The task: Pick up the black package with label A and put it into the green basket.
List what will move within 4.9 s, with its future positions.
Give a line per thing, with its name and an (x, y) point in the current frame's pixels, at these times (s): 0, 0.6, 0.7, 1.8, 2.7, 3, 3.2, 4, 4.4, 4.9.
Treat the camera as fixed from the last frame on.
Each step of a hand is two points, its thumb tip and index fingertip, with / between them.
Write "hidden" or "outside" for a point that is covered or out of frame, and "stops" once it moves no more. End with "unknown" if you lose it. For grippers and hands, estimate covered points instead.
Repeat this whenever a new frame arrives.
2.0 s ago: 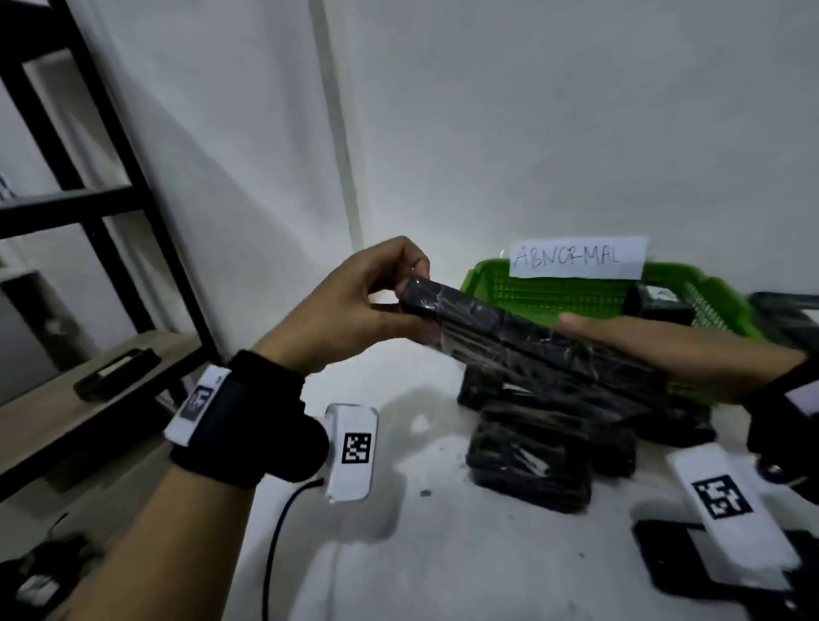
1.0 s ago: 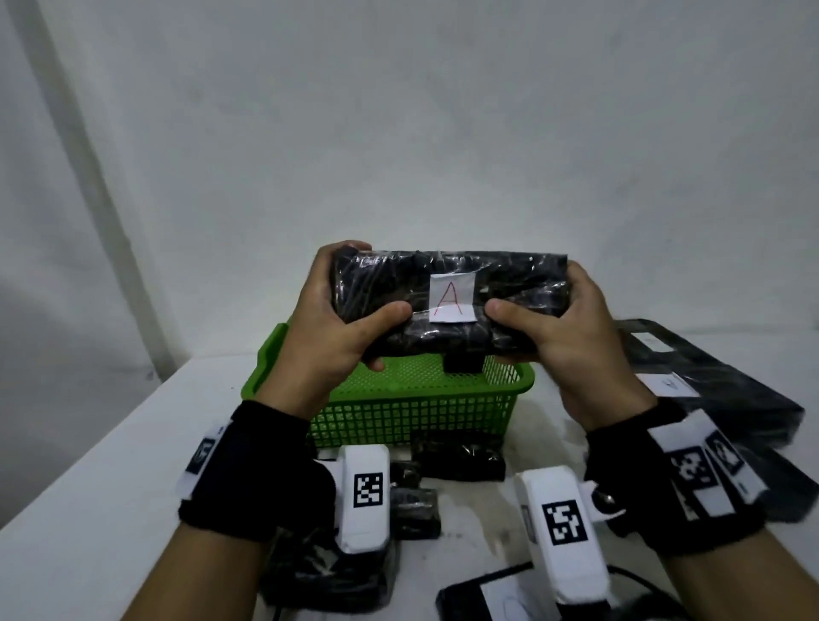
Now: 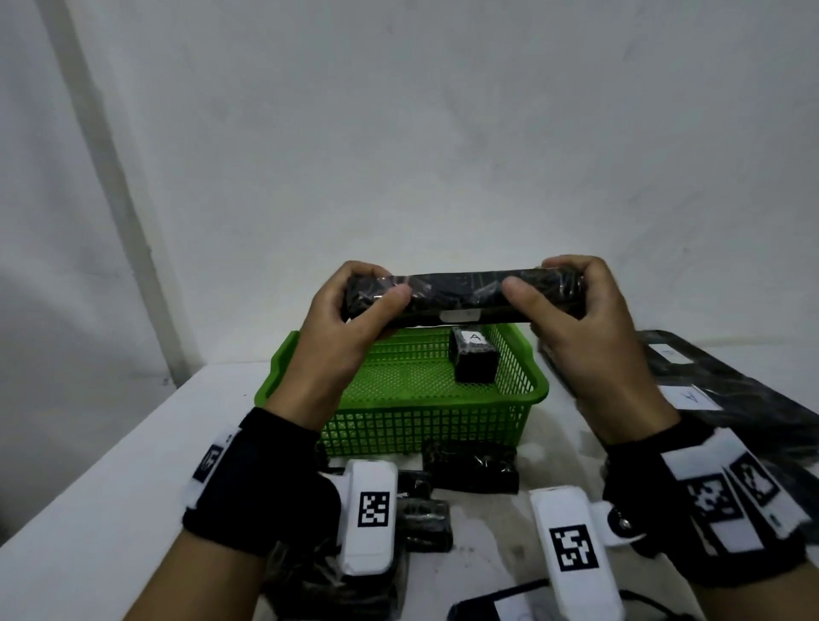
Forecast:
long black package with label A: (463, 297) (472, 311) (470, 302) (461, 297) (465, 302) (450, 309) (455, 302) (452, 286) (478, 300) (475, 291)
left hand: (406, 288)/(397, 286) (391, 271)/(384, 261) (417, 299)/(387, 258) (400, 280)/(390, 288) (387, 285)/(408, 283) (432, 289)/(422, 270) (423, 296)/(410, 253) (435, 316)/(414, 284) (458, 323)/(441, 292) (452, 335)/(433, 279)
right hand: (508, 279)/(538, 264) (503, 302)/(549, 281) (506, 301)/(544, 278) (502, 310)/(549, 275) (501, 304)/(496, 288) (461, 325)/(463, 289) (484, 300)/(482, 276) (479, 315)/(490, 284) (486, 329)/(510, 269) (499, 273)/(490, 263)

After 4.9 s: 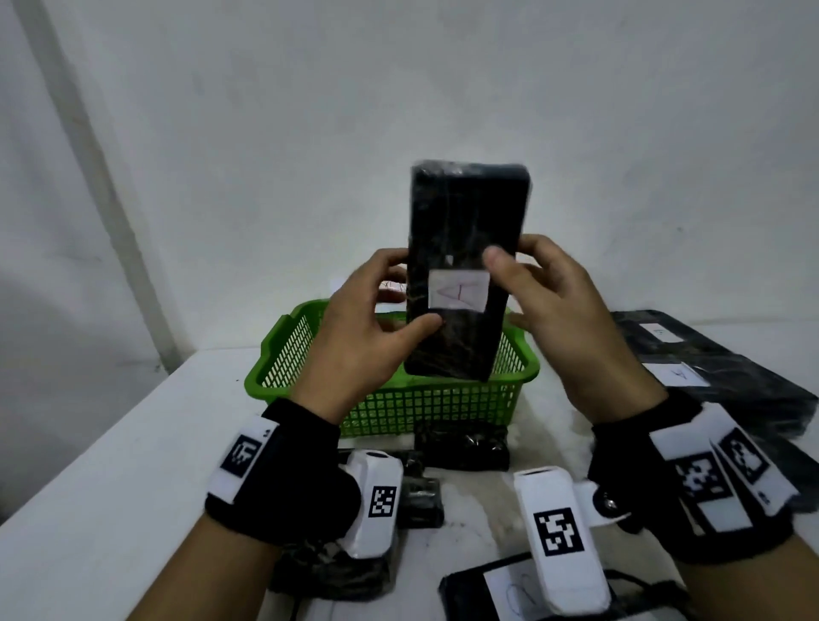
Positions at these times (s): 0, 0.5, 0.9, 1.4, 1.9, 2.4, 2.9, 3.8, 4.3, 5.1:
long black package with label A: (463, 269) (455, 282) (461, 274) (476, 297) (471, 285) (509, 281) (490, 267) (363, 260) (339, 304) (340, 327)
left hand: (441, 313)/(421, 257) (445, 281)/(429, 263) (385, 230)/(406, 255) (452, 339)/(443, 287) (474, 337)/(458, 266) (467, 338)/(472, 287) (430, 311)/(434, 285) (373, 284)/(327, 232) (307, 317)/(299, 296) (305, 319)/(304, 310)
right hand: (487, 249)/(479, 239) (470, 279)/(446, 261) (459, 307)/(442, 270) (485, 304)/(497, 265) (466, 282)/(492, 250) (468, 281)/(521, 221) (506, 266)/(500, 225) (396, 325)/(408, 242) (383, 328)/(367, 300) (359, 349)/(352, 324)

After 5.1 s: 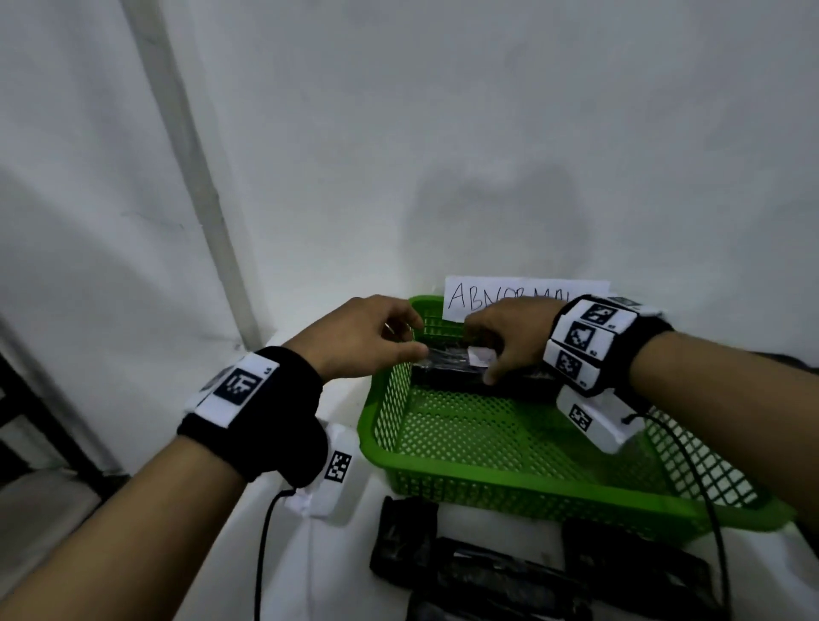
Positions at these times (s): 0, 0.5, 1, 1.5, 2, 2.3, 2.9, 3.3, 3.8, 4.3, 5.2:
long black package with label A: (476, 369) outside stops
small bulky black package with label A and barcode: outside outside outside outside outside (573, 573) (687, 479) outside (769, 442) (778, 459) (781, 440)
left hand: (430, 349)/(425, 330) (469, 264)/(461, 246) (622, 547)/(573, 503) outside outside outside/(587, 541) (670, 466)/(650, 413) (791, 455)/(762, 369) (718, 490)/(737, 392) (773, 471)/(737, 367) (755, 441)/(743, 390)
right hand: (479, 379)/(467, 338) (564, 264)/(568, 235) (667, 481)/(691, 485) (630, 529)/(645, 498) (570, 558)/(587, 543) (684, 592)/(606, 574) (750, 497)/(731, 459) outside outside/(785, 399) (779, 458)/outside (787, 452)/outside

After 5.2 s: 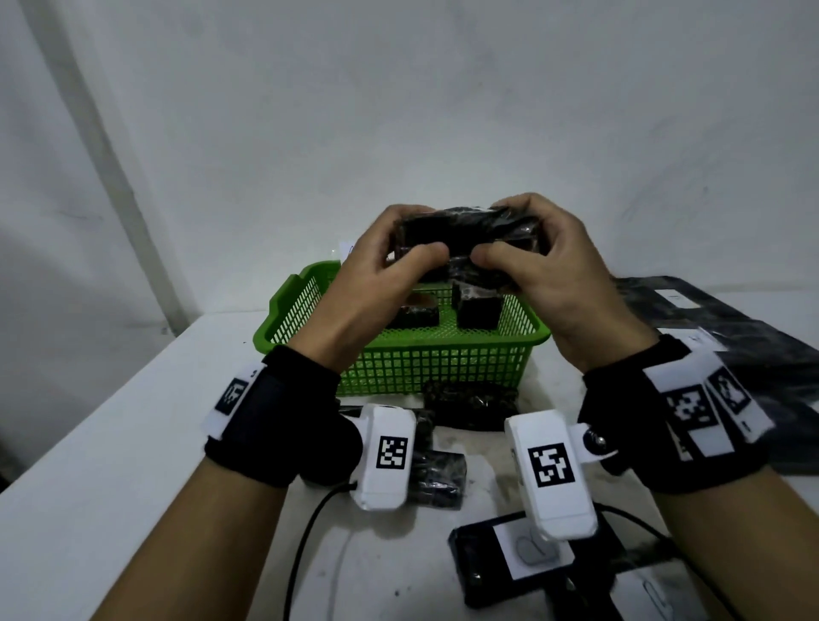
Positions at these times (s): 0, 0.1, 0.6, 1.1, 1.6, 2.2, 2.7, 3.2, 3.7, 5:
small bulky black package with label A and barcode: (466, 243) (474, 245) (470, 264) (473, 259) (475, 236) (469, 266) (495, 254) (467, 236) (484, 256) (491, 265)
left hand: (441, 238)/(443, 219) (431, 228)/(446, 222) (446, 254)/(451, 216) (450, 265)/(453, 209) (444, 254)/(433, 215) (444, 253)/(458, 223) (453, 264)/(444, 190) (455, 259)/(453, 236) (483, 284)/(471, 242) (481, 274)/(466, 229)
right hand: (470, 249)/(481, 222) (463, 248)/(486, 209) (463, 260)/(484, 239) (473, 244)/(486, 234) (472, 235)/(480, 219) (479, 253)/(486, 236) (474, 274)/(479, 218) (462, 277)/(484, 174) (475, 256)/(497, 197) (486, 253)/(506, 208)

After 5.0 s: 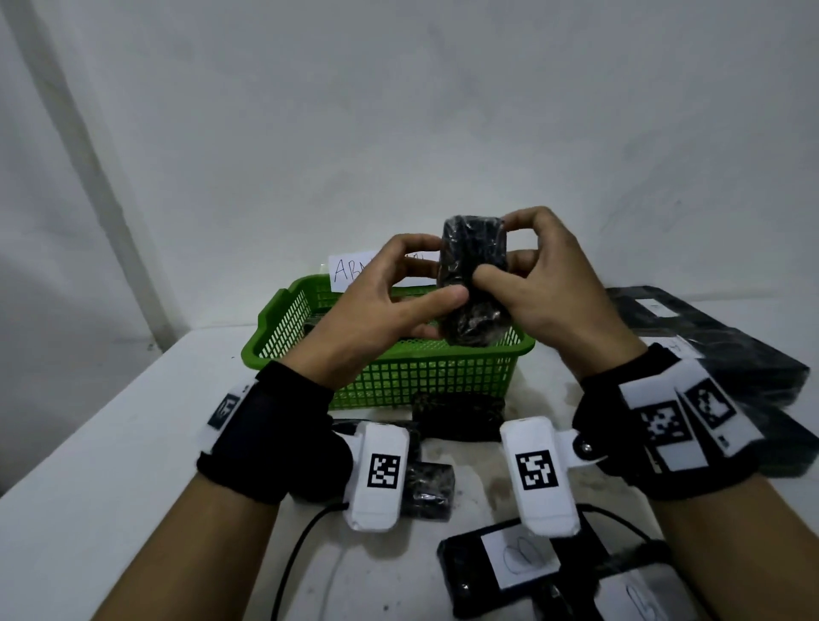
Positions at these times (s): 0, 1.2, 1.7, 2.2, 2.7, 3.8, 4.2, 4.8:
small bulky black package with label A and barcode: (473, 279) (470, 265) (448, 262) (468, 279) (459, 269) (480, 336) (472, 336) (469, 337)
left hand: (464, 288)/(449, 244) (441, 298)/(443, 237) (415, 280)/(436, 230) (437, 278)/(449, 245) (437, 279)/(433, 259) (459, 342)/(448, 359) (453, 345)/(433, 355) (428, 354)/(433, 344)
right hand: (469, 268)/(487, 224) (470, 252)/(477, 219) (460, 260)/(465, 191) (463, 255)/(466, 225) (466, 264)/(463, 220) (471, 341)/(460, 324) (473, 351)/(456, 339) (442, 331)/(449, 354)

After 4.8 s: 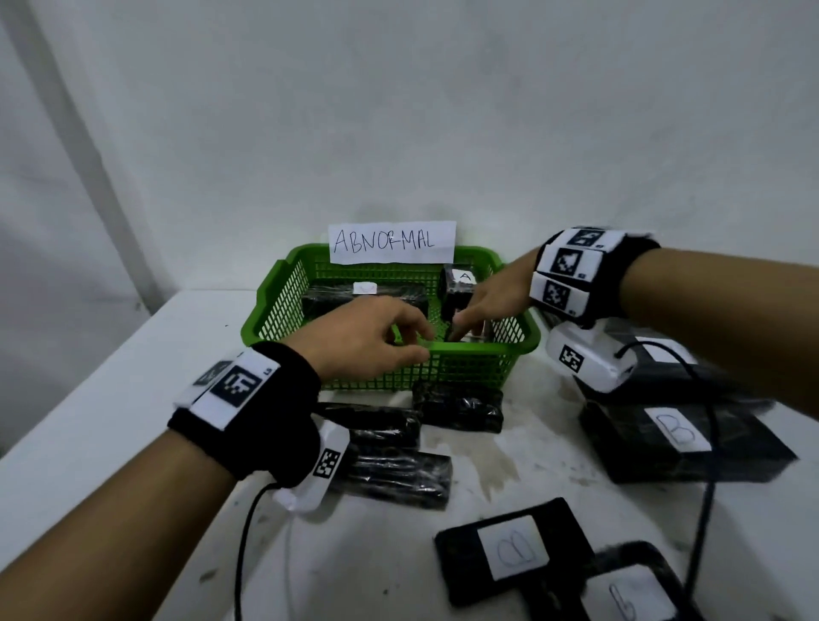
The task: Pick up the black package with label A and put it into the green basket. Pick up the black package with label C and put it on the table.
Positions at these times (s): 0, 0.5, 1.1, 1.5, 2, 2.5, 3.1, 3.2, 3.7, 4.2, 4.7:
flat black package with label B: (513, 549) (513, 549) (505, 544) (520, 339) (482, 255) (462, 263) (472, 258) (477, 255) (472, 260) (477, 249) (490, 269)
left hand: (435, 352)/(440, 340) (433, 348)/(438, 315) (482, 519)/(472, 487) (493, 355)/(475, 304) (463, 255)/(442, 235) (443, 251)/(433, 247) (437, 254)/(429, 225) (446, 266)/(435, 229) (440, 244)/(445, 251) (434, 242)/(430, 206) (409, 225)/(478, 224)
right hand: (447, 322)/(450, 341) (454, 298)/(464, 306) (521, 568)/(503, 514) (528, 351)/(531, 316) (490, 264)/(503, 232) (476, 250)/(475, 255) (486, 268)/(505, 208) (494, 259)/(504, 224) (493, 261)/(494, 253) (488, 277)/(513, 210) (512, 265)/(528, 216)

